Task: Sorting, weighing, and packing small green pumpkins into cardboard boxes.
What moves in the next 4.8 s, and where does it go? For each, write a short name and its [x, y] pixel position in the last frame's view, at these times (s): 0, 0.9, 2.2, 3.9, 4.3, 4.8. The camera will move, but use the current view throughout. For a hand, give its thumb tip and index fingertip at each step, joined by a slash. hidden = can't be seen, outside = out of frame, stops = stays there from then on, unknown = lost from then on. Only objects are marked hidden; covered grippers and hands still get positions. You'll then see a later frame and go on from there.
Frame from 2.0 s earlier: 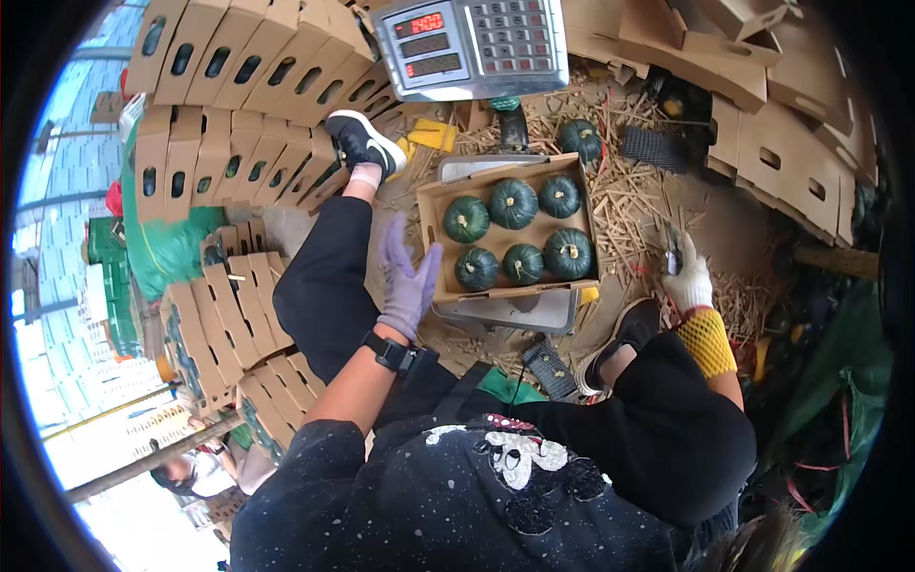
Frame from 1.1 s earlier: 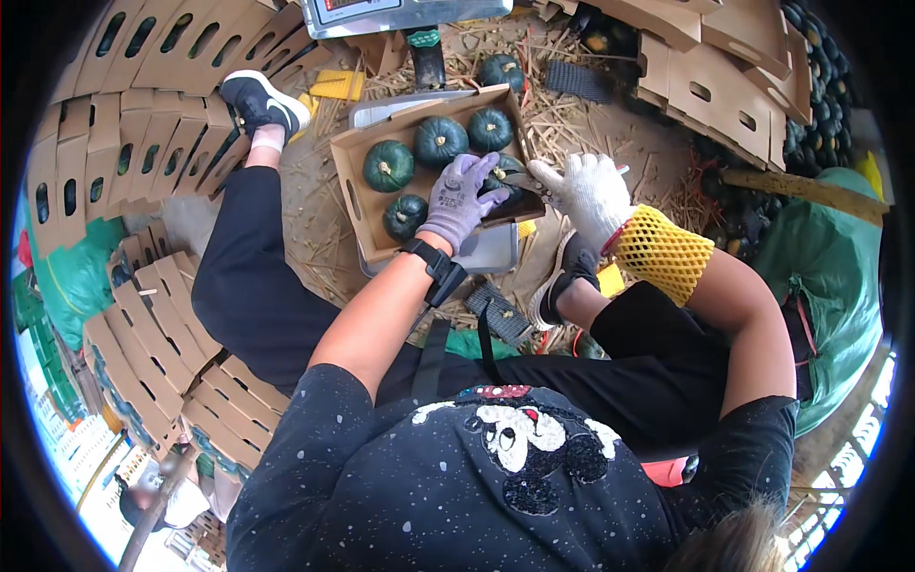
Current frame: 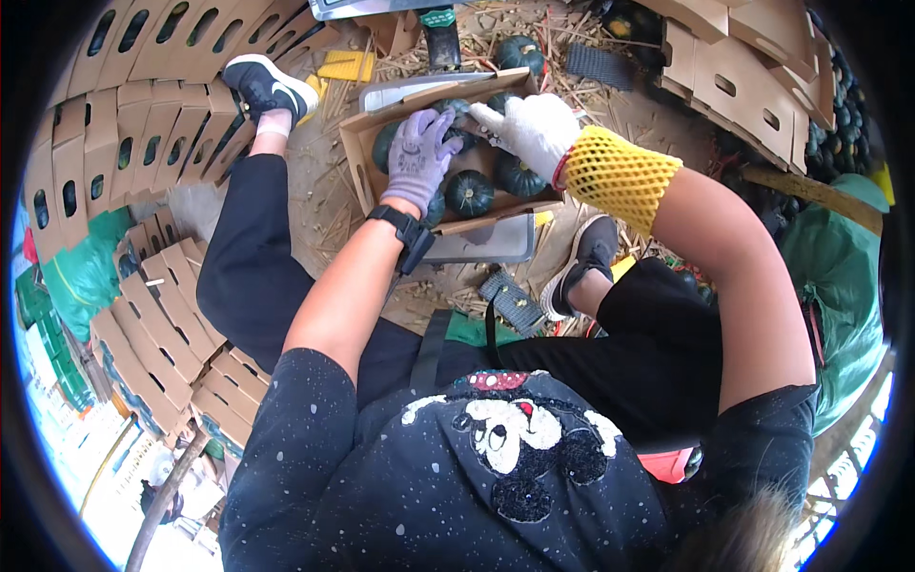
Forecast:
metal pruning shears: [479, 129] [482, 189] [428, 182] [413, 154] [599, 154] [615, 179]
left hand: [456, 144]/[452, 112] [468, 201]/[463, 173] [398, 207]/[381, 190] [386, 156]/[383, 133] [473, 317]/[468, 273] [368, 186]/[401, 183]
right hand: [513, 132]/[477, 107] [518, 205]/[496, 176] [456, 192]/[443, 160] [431, 166]/[423, 146] [598, 170]/[604, 129] [525, 165]/[526, 141]

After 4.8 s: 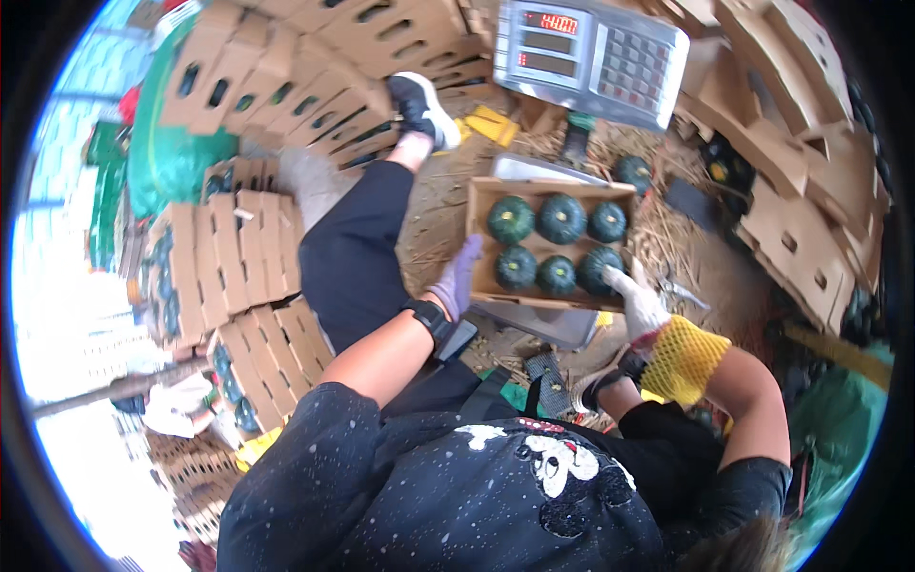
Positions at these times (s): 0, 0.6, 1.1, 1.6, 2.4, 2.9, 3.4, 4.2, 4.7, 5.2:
cardboard box of six green pumpkins: [552, 243] [320, 201] [190, 410] [209, 416] [223, 380] [223, 380] [223, 380] hidden hidden hidden
left hand: [481, 233]/[505, 244] [235, 372]/[239, 282] [221, 484]/[200, 453] [244, 458]/[240, 452] [410, 362]/[440, 365] [374, 372]/[405, 357] [482, 151]/[488, 149] [511, 175]/[516, 193] [584, 257]/[597, 223] [535, 184]/[539, 166]

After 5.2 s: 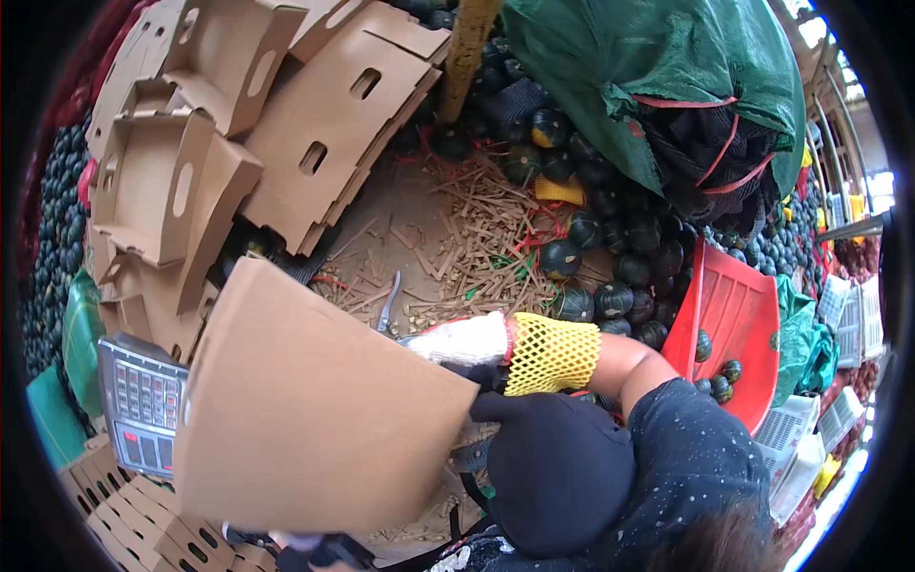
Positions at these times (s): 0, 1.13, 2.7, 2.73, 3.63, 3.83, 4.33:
open cardboard tray box: [322, 408] [324, 449] [335, 447] stops
dark green pumpkin: hidden hidden [432, 244] [430, 241] [101, 274] hidden hidden
small green pumpkin with yellow mottling: hidden [550, 212] [550, 212] [550, 212] [593, 220] [533, 196] [311, 426]
left hand: [292, 481]/[276, 471] [391, 478]/[377, 463] [388, 468]/[367, 449] [385, 465]/[364, 445] [247, 400]/[275, 408] [211, 374]/[220, 345] [293, 418]/[286, 398]
right hand: [422, 366]/[408, 369] [616, 133]/[613, 141] [422, 249]/[435, 222] [417, 258]/[426, 230] [552, 227]/[540, 197] [517, 212]/[531, 181] [586, 227]/[587, 214]

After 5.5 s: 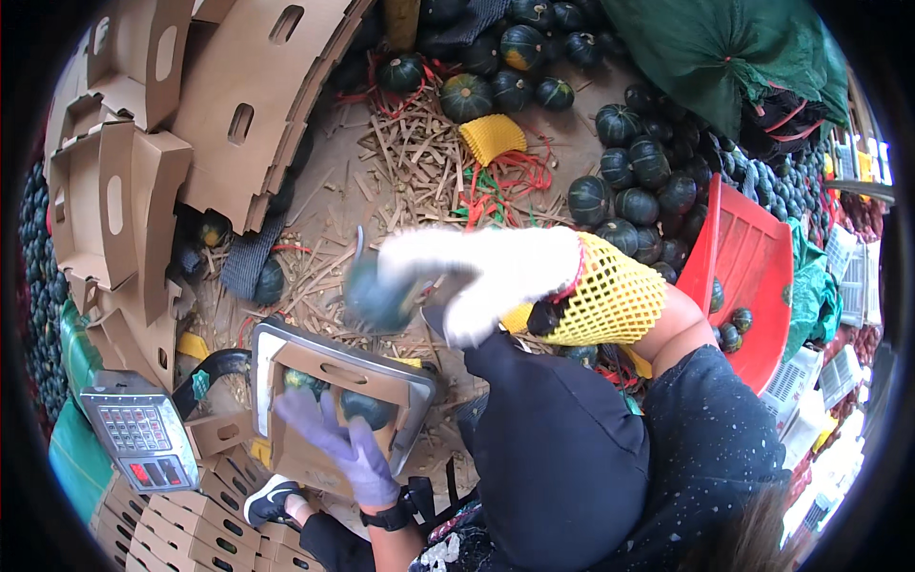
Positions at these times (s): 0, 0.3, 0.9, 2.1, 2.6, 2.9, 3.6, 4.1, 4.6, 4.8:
metal pruning shears: [368, 293] [368, 293] [368, 293] [368, 293] [368, 293] [368, 293] [397, 267] [413, 272] [314, 350] [311, 360]
small dark green pumpkin: [377, 295] [293, 433] [306, 414] stops
striped green pumpkin: [466, 97] [462, 92] [361, 395] [364, 436] stops
round dark green pumpkin: hidden hidden hidden hidden [450, 106] [309, 444] [306, 454] stops
left hand: [342, 410]/[303, 392] [273, 443]/[286, 424] [320, 421]/[315, 362] [379, 459]/[344, 449] [362, 426]/[311, 420] [299, 454]/[283, 440] [326, 471]/[299, 477] [340, 385]/[296, 392] [337, 373]/[295, 368] [333, 371]/[295, 362]
right hand: [435, 278]/[404, 211] [450, 102]/[455, 78] [412, 187]/[401, 128] [532, 43]/[569, 25] [439, 109]/[448, 70] [387, 334]/[354, 314] [426, 267]/[375, 251] [428, 293]/[384, 259] [324, 327]/[293, 343] [315, 339]/[292, 348]

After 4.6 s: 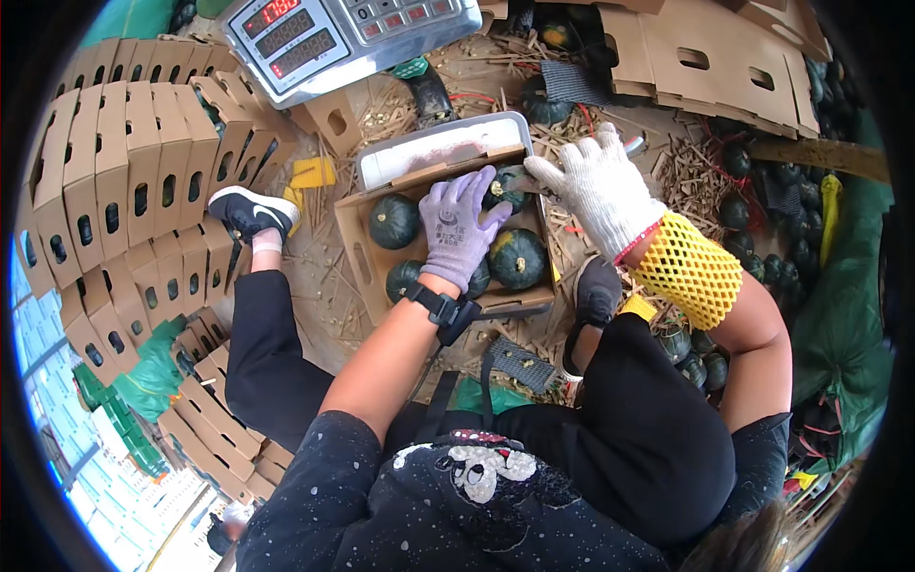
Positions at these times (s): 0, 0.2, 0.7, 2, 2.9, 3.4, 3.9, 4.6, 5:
metal pruning shears: [535, 182] [524, 182] [567, 222] [548, 250] [547, 246] [476, 272] [477, 200] [457, 232] [418, 215]
left hand: [508, 211]/[493, 167] [507, 207]/[497, 165] [498, 234]/[488, 217] [517, 279]/[508, 231] [529, 408]/[546, 363] [461, 285]/[440, 247] [492, 338]/[492, 308] [399, 221]/[401, 207] [405, 240]/[381, 202]
right hand: [573, 184]/[537, 158] [559, 180]/[533, 159] [589, 236]/[572, 202] [587, 253]/[552, 226] [584, 258]/[551, 222] [513, 269]/[477, 246] [510, 201]/[478, 174] [483, 260]/[441, 215] [444, 212]/[420, 193]

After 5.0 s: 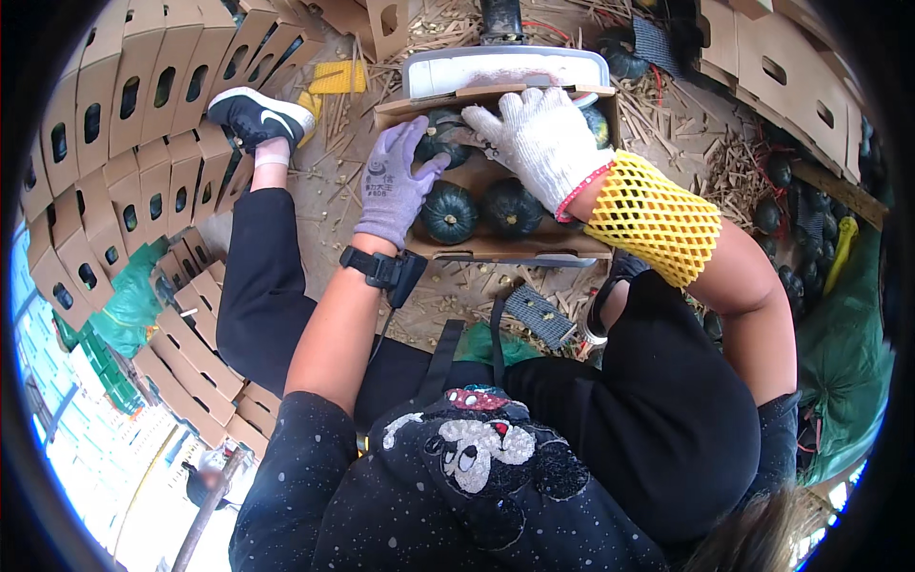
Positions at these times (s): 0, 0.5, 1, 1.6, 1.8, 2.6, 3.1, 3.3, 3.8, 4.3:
metal pruning shears: [472, 137] [469, 127] [473, 214] [660, 144] [667, 167] hidden hidden hidden hidden [703, 196]
open cardboard tray box: [496, 174] [496, 174] [496, 174] [496, 174] [496, 174] [123, 416] [232, 505] [271, 495] [238, 496] hidden
left hand: [448, 163]/[427, 116] [422, 122]/[417, 104] [454, 232]/[438, 194] [268, 168]/[267, 155] [351, 177]/[374, 165] [224, 473]/[172, 406] [296, 543]/[278, 535] [314, 512]/[310, 509] [230, 500]/[230, 511] outside
right hand: [505, 140]/[481, 113] [501, 134]/[484, 109] [509, 212]/[486, 192] [642, 151]/[660, 79] [663, 177]/[676, 145] unknown

